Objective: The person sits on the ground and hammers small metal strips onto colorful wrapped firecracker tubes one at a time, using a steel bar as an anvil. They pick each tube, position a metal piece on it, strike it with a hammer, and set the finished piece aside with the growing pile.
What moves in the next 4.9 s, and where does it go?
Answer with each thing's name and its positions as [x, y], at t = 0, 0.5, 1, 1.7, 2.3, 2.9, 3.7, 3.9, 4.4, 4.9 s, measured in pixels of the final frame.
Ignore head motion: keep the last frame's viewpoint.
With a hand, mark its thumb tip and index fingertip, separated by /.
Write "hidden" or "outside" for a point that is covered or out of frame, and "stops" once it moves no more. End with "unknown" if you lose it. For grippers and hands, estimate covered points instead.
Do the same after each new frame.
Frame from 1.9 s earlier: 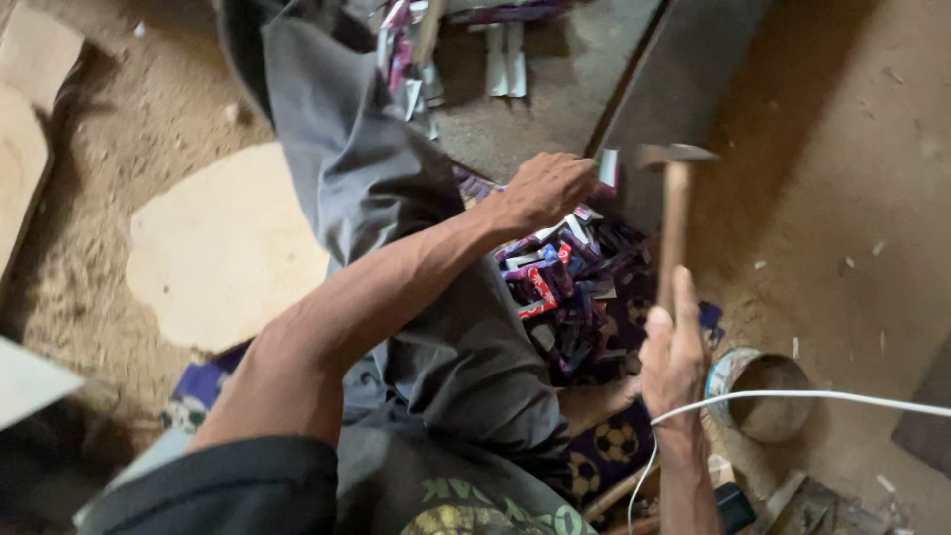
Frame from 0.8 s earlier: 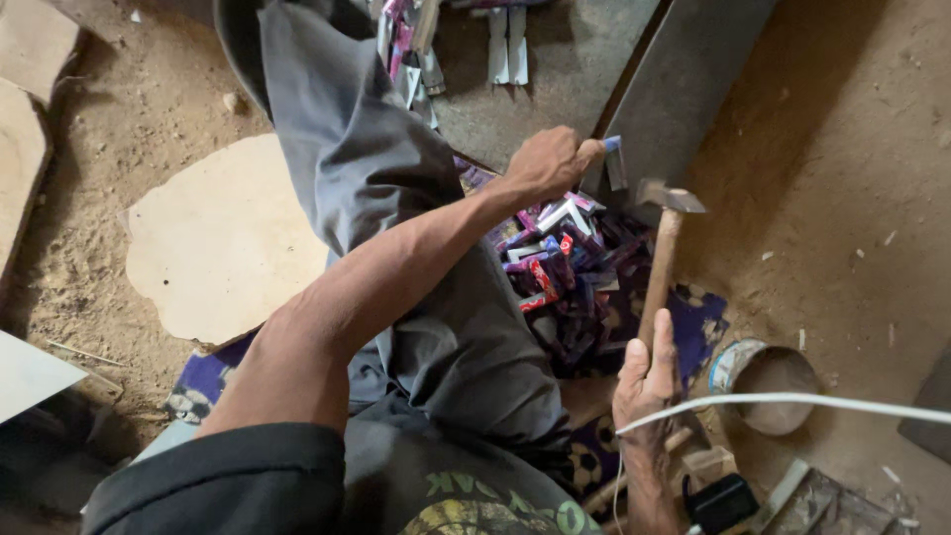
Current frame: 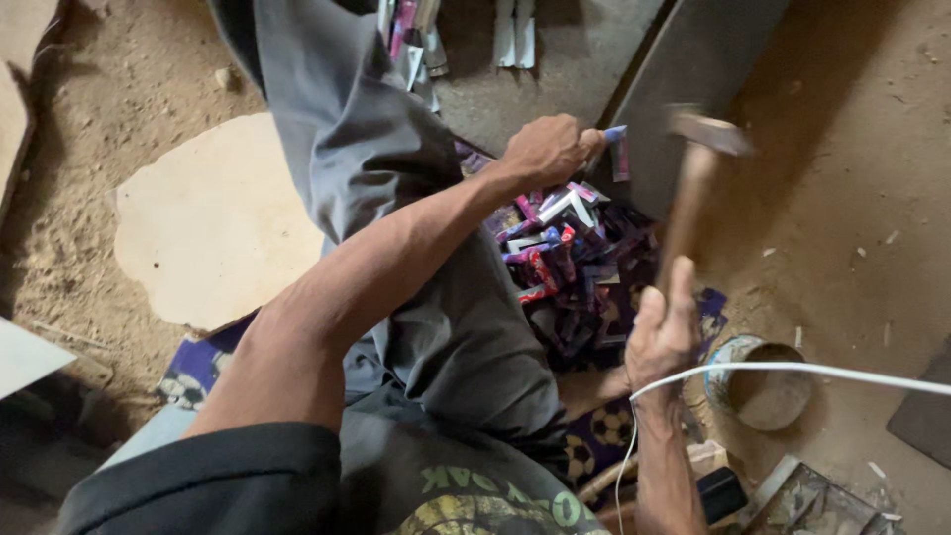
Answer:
wooden-handled hammer: [685, 215] [685, 193] [682, 241] [771, 140] [789, 259] [754, 337] [668, 238] [634, 256] [688, 260] [654, 260]
folded printed metal strip: [617, 144] [616, 140] [576, 165] [565, 158] stops
folded printed metal strip: [426, 15] [426, 15] [426, 15] outside [666, 94] [633, 169] [604, 162] [596, 166] [603, 160] [611, 157]
left hand: [600, 135]/[568, 153] [597, 140]/[569, 159] [585, 169]/[546, 172] outside [589, 132]/[577, 110] [589, 158]/[575, 158] [589, 159]/[582, 157] [589, 161]/[582, 160] [601, 153]/[579, 185] [599, 154]/[577, 182]
right hand: [654, 288]/[687, 257] [649, 271]/[675, 234] [643, 276]/[668, 242] [626, 283]/[652, 253] [625, 310]/[651, 279] [644, 299]/[671, 273] [655, 287]/[682, 254] [640, 284]/[663, 251] [657, 298]/[694, 268] [629, 295]/[657, 267]

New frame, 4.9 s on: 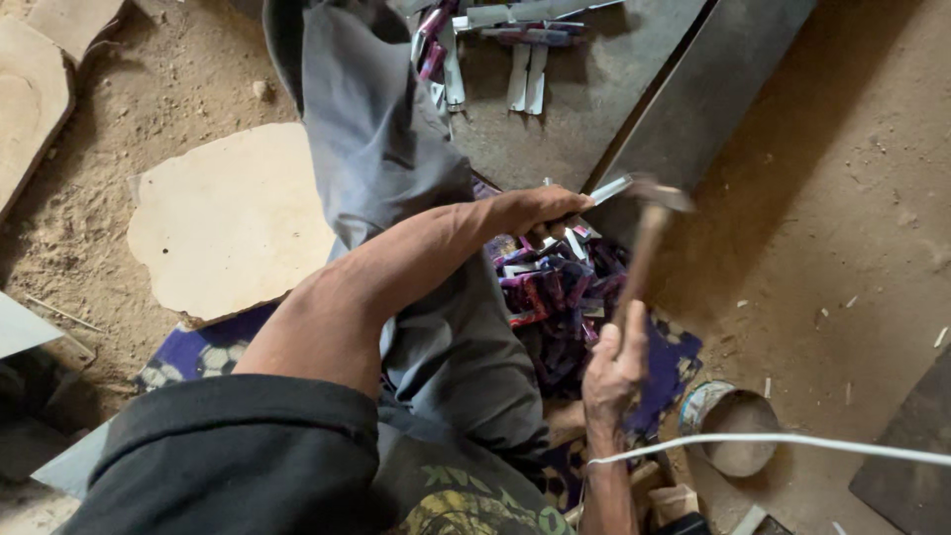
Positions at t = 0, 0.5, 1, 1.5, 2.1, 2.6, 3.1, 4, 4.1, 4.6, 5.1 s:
wooden-handled hammer: [643, 260] [630, 270] [708, 271] [708, 271] [708, 271] [708, 271] [739, 251] [694, 267] [653, 264] [635, 274] [635, 274]
folded printed metal strip: [609, 190] [606, 190] [618, 256] [593, 281] [641, 263] [607, 188] [616, 193] [603, 191] [602, 190] [641, 237] [648, 254]
left hand: [592, 200]/[571, 223] [590, 200]/[572, 220] [589, 244]/[588, 230] [565, 276]/[584, 260] [610, 286]/[646, 235] [601, 183]/[605, 198] [603, 190]/[590, 214] [590, 205]/[589, 200] [589, 205]/[590, 200] [612, 222]/[609, 237] [618, 255]/[623, 249]
right hand: [611, 329]/[638, 306] [602, 333]/[626, 309] [617, 291]/[656, 262] [573, 282]/[579, 262] [630, 266]/[640, 248] [604, 283]/[639, 267] [662, 323]/[698, 289] [639, 336]/[670, 307] [629, 331]/[656, 303] [666, 267]/[649, 251] [644, 248]/[639, 241]

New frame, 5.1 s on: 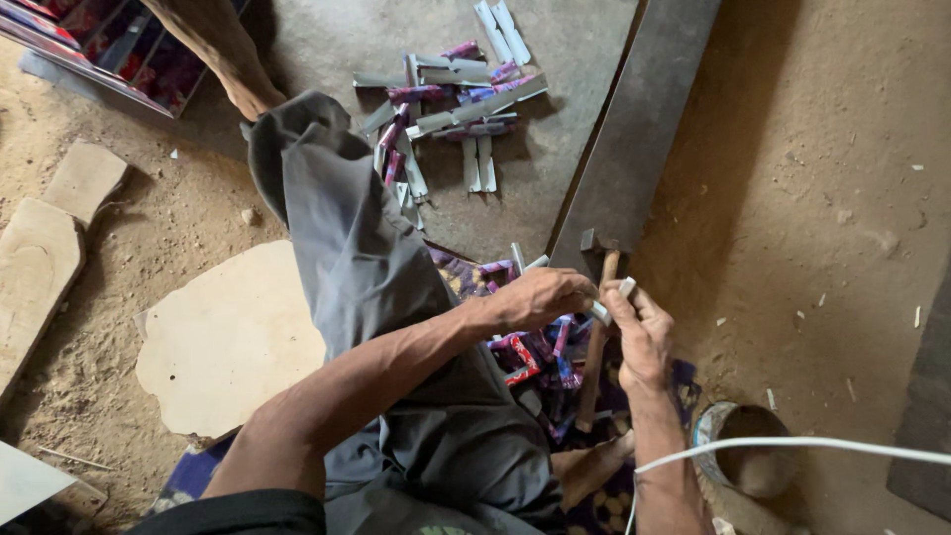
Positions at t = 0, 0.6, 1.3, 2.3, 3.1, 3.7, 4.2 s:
wooden-handled hammer: [599, 327] [599, 327] [610, 287] [604, 324] [617, 335] [602, 338] [636, 310]
folded printed metal strip: [612, 300] [569, 252] [572, 253] [569, 252] [574, 239] [572, 257] [568, 259]
left hand: [587, 305]/[593, 298] [562, 263]/[558, 261] [565, 266]/[558, 260] [553, 264]/[549, 267] [556, 229]/[553, 261] [565, 244]/[536, 265] [558, 245]/[533, 260]
right hand: [611, 294]/[606, 288] [597, 324]/[629, 301] [617, 359]/[631, 321] [613, 393]/[629, 362] [608, 401]/[627, 372] [607, 409]/[624, 382] [617, 379]/[637, 354]

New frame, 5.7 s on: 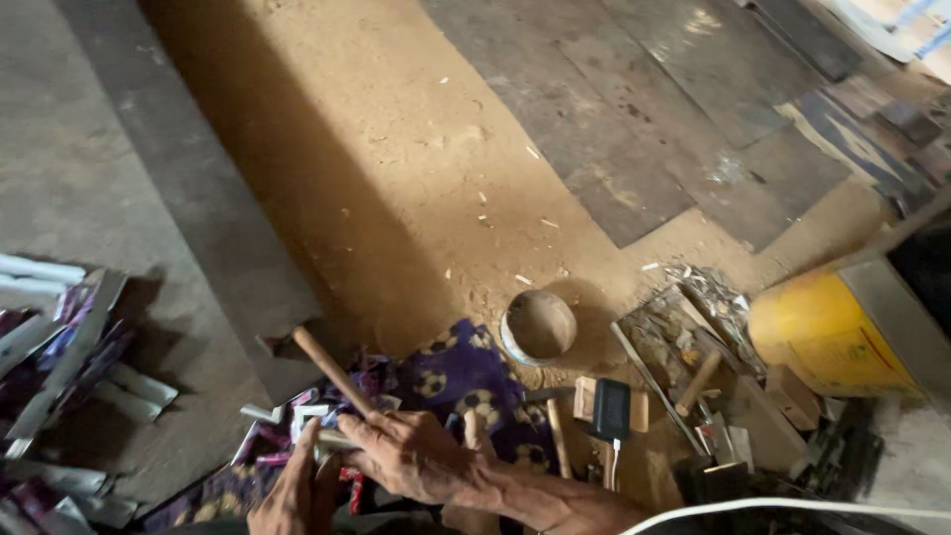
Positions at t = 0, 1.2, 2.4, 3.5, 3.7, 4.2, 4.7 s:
folded printed metal strip: [336, 438] [310, 505] [307, 468] [317, 457] [346, 454] [361, 463] [328, 454]
left hand: [334, 462]/[310, 426] [303, 494]/[335, 484] [323, 484]/[309, 438] [329, 481]/[322, 472] [349, 496]/[336, 452] [362, 501]/[354, 462] [284, 473]/[271, 446]
right hand: [352, 465]/[343, 420] [339, 490]/[314, 462] [335, 473]/[325, 441] [350, 461]/[340, 443] [354, 467]/[350, 442] [361, 473]/[356, 446] [343, 440]/[343, 408]

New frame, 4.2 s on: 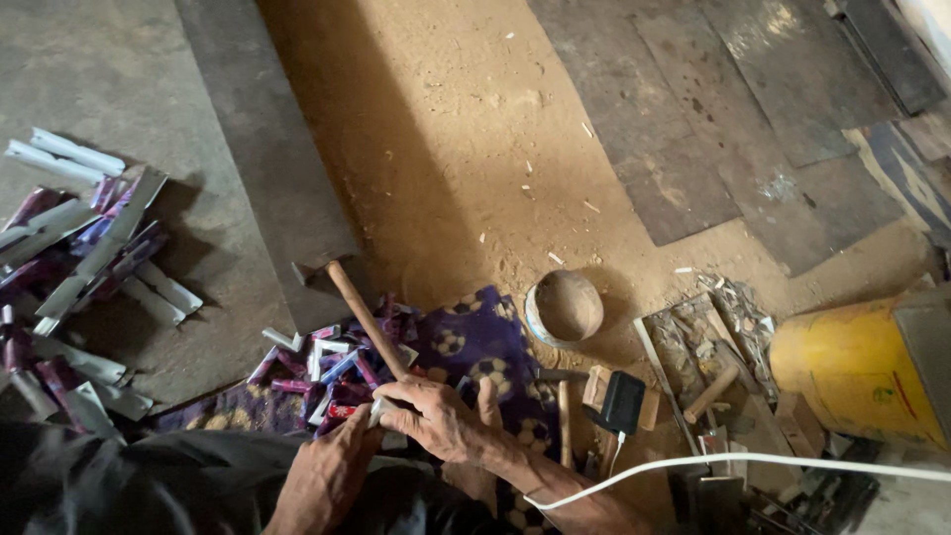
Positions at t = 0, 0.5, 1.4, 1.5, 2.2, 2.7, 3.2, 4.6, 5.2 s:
wooden-handled hammer: [361, 315] [361, 315] [361, 315] [361, 315] [389, 281] [385, 308] [329, 329] [329, 328] [331, 342]
folded printed metal strip: [380, 409] [349, 394] hidden hidden [345, 406] stops
pink printed metal strip: hidden hidden [105, 336] [141, 355] stops
left hand: [373, 445]/[369, 406] [308, 404]/[297, 375] [105, 359]/[101, 360] [102, 345]/[96, 352] [260, 298]/[257, 304] [290, 322]/[282, 333] [300, 314]/[293, 322] [307, 312]/[310, 334] [311, 308]/[316, 329]
right hand: [383, 419]/[379, 392] [366, 383]/[368, 352] [340, 350]/[344, 317] unknown

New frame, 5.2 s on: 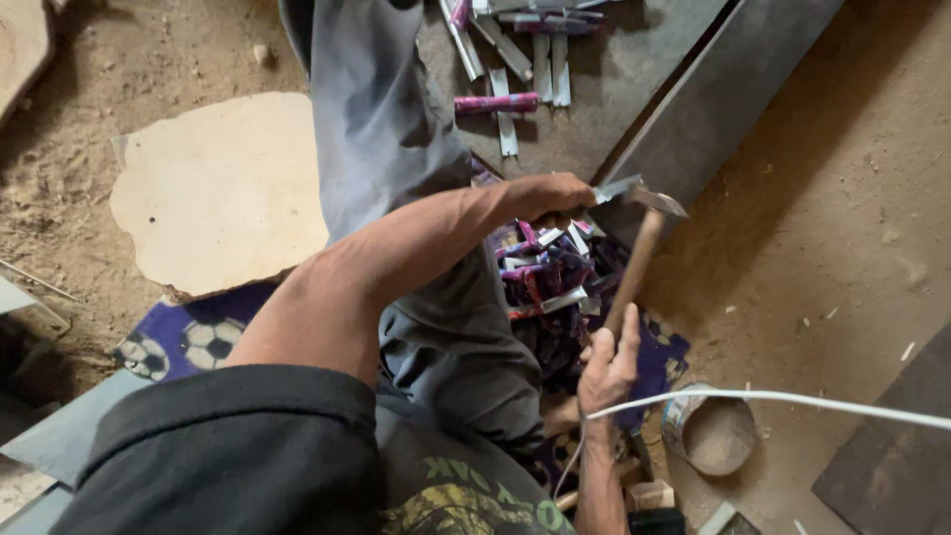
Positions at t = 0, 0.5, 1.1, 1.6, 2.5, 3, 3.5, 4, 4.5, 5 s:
wooden-handled hammer: [637, 265] [657, 268] [657, 268] [657, 268] [657, 268] [670, 274] [698, 266] [711, 284] [688, 278] [703, 237]
folded printed metal strip: [615, 189] [638, 246] [608, 288] [615, 274] [619, 251] [626, 190] [630, 194] [616, 191] [612, 190] [620, 190]
left hand: [594, 201]/[577, 216] [614, 228]/[610, 219] [595, 284]/[611, 263] [599, 266]/[618, 249] [607, 254]/[614, 258] [617, 189]/[593, 211] [619, 193]/[596, 214] [603, 202]/[600, 201] [595, 195]/[595, 191] [608, 200]/[592, 203]
right hand: [606, 332]/[634, 305] [628, 312]/[666, 287] [588, 291]/[589, 276] [613, 284]/[604, 265] [637, 279]/[648, 260] [620, 326]/[648, 304] [656, 335]/[691, 301] [652, 345]/[689, 320] [640, 332]/[670, 304] [654, 307]/[687, 277]

